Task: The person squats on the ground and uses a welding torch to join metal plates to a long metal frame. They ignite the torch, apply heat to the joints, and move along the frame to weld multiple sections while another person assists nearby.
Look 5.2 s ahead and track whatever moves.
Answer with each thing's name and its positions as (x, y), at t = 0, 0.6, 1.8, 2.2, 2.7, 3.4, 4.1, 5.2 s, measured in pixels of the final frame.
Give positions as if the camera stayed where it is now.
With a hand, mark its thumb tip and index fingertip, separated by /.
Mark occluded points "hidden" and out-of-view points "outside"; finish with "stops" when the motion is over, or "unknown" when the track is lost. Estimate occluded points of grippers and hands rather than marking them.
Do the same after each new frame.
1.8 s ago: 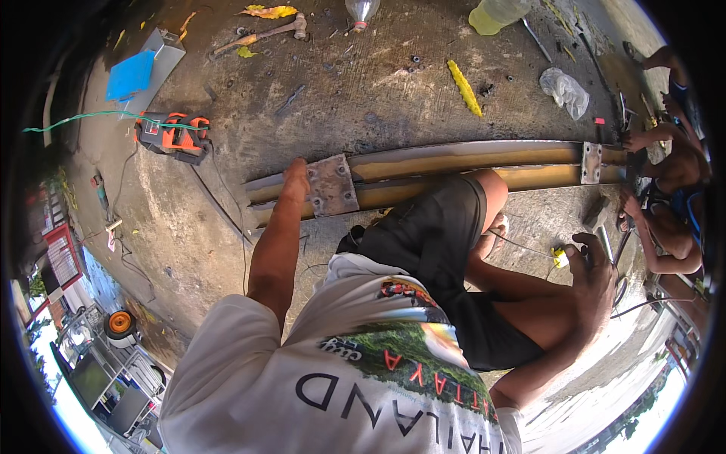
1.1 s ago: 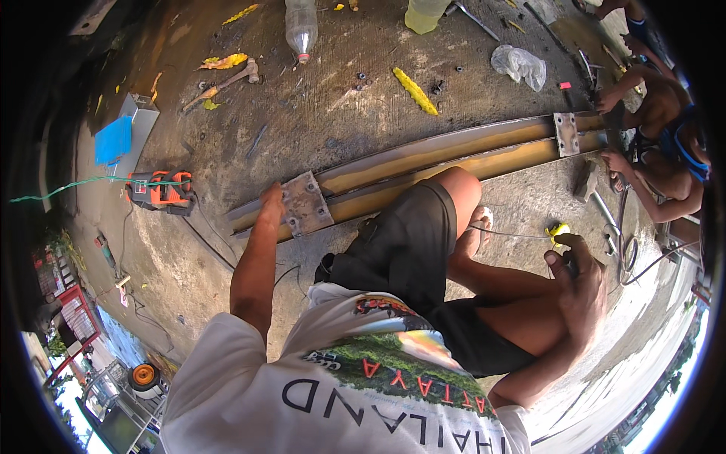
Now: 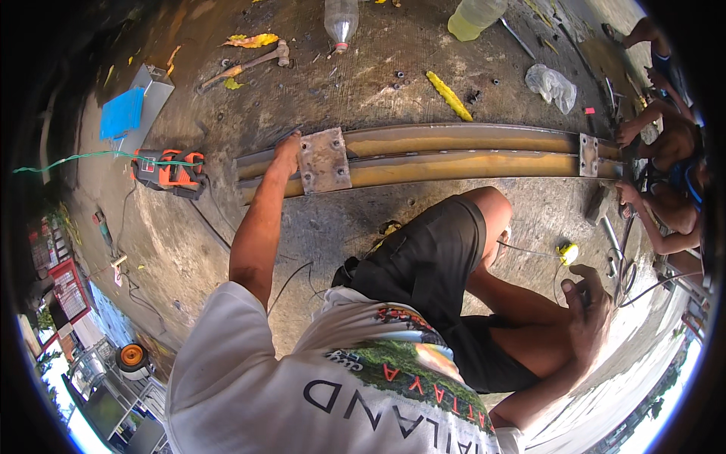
small black lighter: (584, 295) (586, 268) (584, 275) (586, 269) (589, 262) stops
left hand: (297, 132)/(300, 138) (311, 134)/(309, 132) (339, 133)/(334, 131) (281, 131)/(275, 132) (300, 185)/(296, 185) (307, 179)/(312, 177) (311, 174)/(311, 174) (302, 165)/(306, 168)
right hand: (569, 280)/(576, 271) (572, 257)/(579, 251) (573, 263)/(580, 256) (572, 259)/(579, 251) (574, 250)/(582, 245) stops

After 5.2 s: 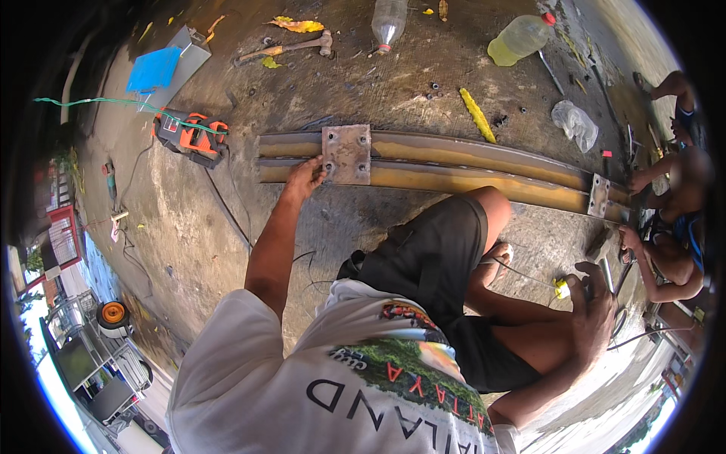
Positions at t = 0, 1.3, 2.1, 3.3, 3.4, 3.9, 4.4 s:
small black lighter: (588, 287) (587, 283) (582, 296) (534, 286) (520, 285) hidden hidden
left hand: (318, 156)/(321, 160) (326, 127)/(320, 126) (357, 114)/(337, 114) (449, 267)/(468, 243) (445, 263)/(471, 247) (413, 297)/(429, 287) (388, 375)/(392, 361)
right hand: (575, 275)/(580, 268) (574, 273)/(581, 267) (572, 283)/(577, 280) (532, 299)/(546, 279) (522, 295)/(535, 276) (515, 270)/(509, 269) (489, 270)/(489, 268)

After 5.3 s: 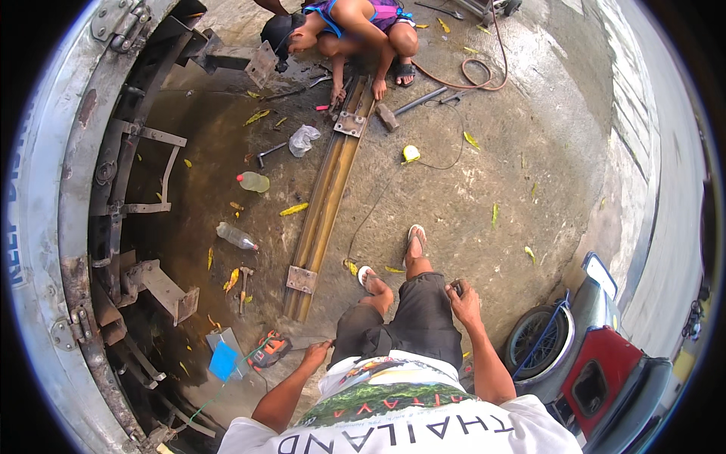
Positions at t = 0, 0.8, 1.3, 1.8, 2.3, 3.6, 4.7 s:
small black lighter: (458, 288) (437, 275) (373, 337) hidden hidden hidden hidden
left hand: (331, 343)/(331, 345) (401, 297)/(398, 292) (381, 332)/(377, 325) (410, 374)/(420, 374) (406, 384)/(411, 380) (409, 377)/(408, 378) (419, 279)/(414, 286)
right hand: (447, 287)/(452, 288) (450, 282)/(430, 265) (466, 268)/(462, 254) (515, 292)/(516, 292) (509, 296)/(513, 294) (501, 298)/(494, 290) (549, 201)/(540, 199)

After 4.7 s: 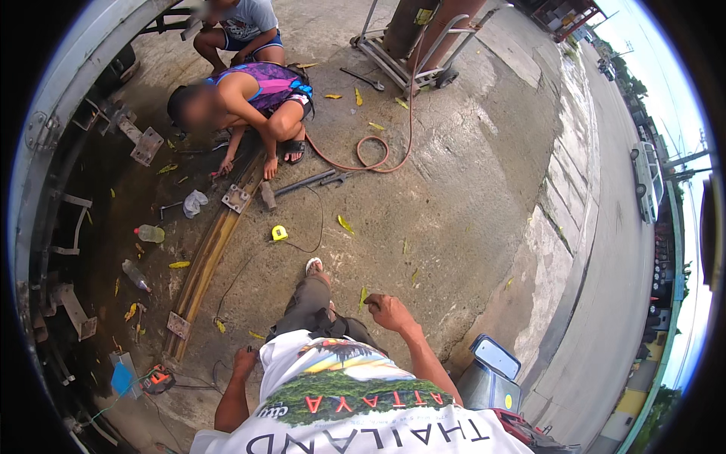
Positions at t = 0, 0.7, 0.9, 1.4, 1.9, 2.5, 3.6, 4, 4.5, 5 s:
brass gas torch with hose: hidden (274, 65) (274, 65) (274, 65) (274, 65) (274, 65) (256, 72) (258, 59) (296, 37) (335, 22)
small black lighter: hidden hidden (326, 171) (338, 148) (349, 128) (354, 55) (346, 15) (350, 25) (357, 32) (420, 107)
left hand: (256, 351)/(254, 355) (310, 176)/(295, 182) (339, 169)/(321, 177) (346, 222)/(334, 225) (357, 124)/(351, 136) (360, 48)/(356, 64) (343, 15)/(342, 17) (350, 24)/(348, 25) (360, 28)/(361, 33) (416, 100)/(427, 105)
right hand: (373, 307)/(367, 302) (423, 311)/(418, 312) (442, 276)/(437, 279) (478, 132)/(474, 135) (440, 106)/(438, 111) (390, 58)/(389, 63) (302, 83)/(294, 82) (304, 74)/(306, 76) (332, 71)/(333, 70) (342, 47)/(342, 45)

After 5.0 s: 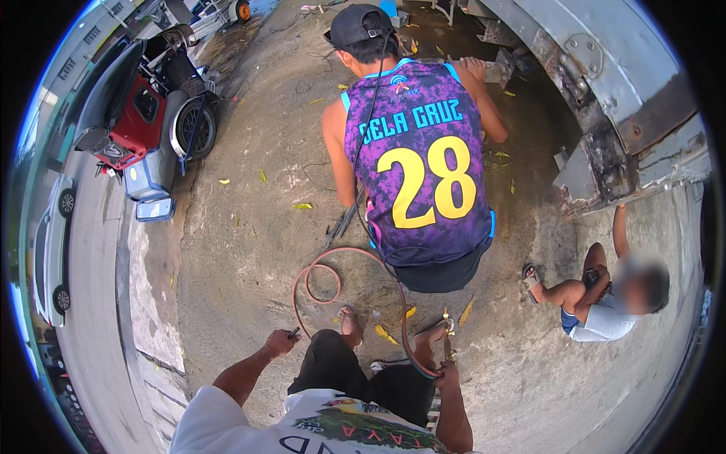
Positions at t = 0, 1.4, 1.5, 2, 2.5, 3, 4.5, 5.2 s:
brass gas torch with hose: (447, 340) (434, 316) (431, 312) (385, 276) (336, 203) (301, 88) outside outside
small black lighter: (294, 333) (264, 352) (260, 349) (197, 269) (207, 225) (303, 133) (349, 13) (296, 54)
left hand: (301, 336)/(291, 343) (274, 351)/(277, 360) (269, 349)/(272, 358) (204, 269)/(205, 281) (213, 225)/(218, 234) (310, 130)/(313, 149) (354, 8)/(366, 17) (293, 52)/(298, 57)
right hand: (442, 360)/(445, 362) (452, 340)/(451, 342) (448, 339)/(448, 341) (404, 303)/(406, 307) (361, 231)/(361, 237) (312, 144)/(325, 150) (349, 24)/(332, 34) (320, 32)/(307, 43)

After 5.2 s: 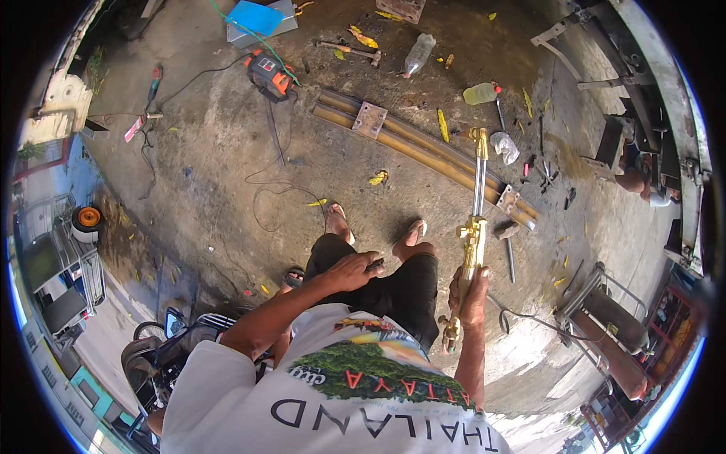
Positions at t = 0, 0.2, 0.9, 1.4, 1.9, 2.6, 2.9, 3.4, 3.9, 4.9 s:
brass gas torch with hose: (474, 230) (478, 215) (464, 177) (444, 182) (438, 194) (407, 197) (404, 193) (397, 189) (401, 191) (406, 192)
small black lighter: (375, 264) (366, 256) (340, 233) (372, 221) (371, 233) (374, 148) (409, 122) (427, 119) (427, 126) (427, 128)
left hand: (378, 274)/(374, 259) (329, 298)/(327, 287) (353, 239)/(347, 241) (383, 220)/(389, 214) (378, 232)/(382, 226) (375, 156)/(370, 149) (399, 127)/(403, 116) (424, 127)/(417, 120) (431, 140)/(420, 131) (434, 143)/(422, 131)
right hand: (491, 268)/(456, 278) (491, 256)/(452, 259) (461, 208)/(423, 195) (446, 206)/(420, 196) (439, 218)/(415, 206) (407, 217)/(380, 208) (403, 216)/(375, 206) (398, 213)/(369, 206) (401, 216)/(372, 208) (404, 219)/(376, 210)

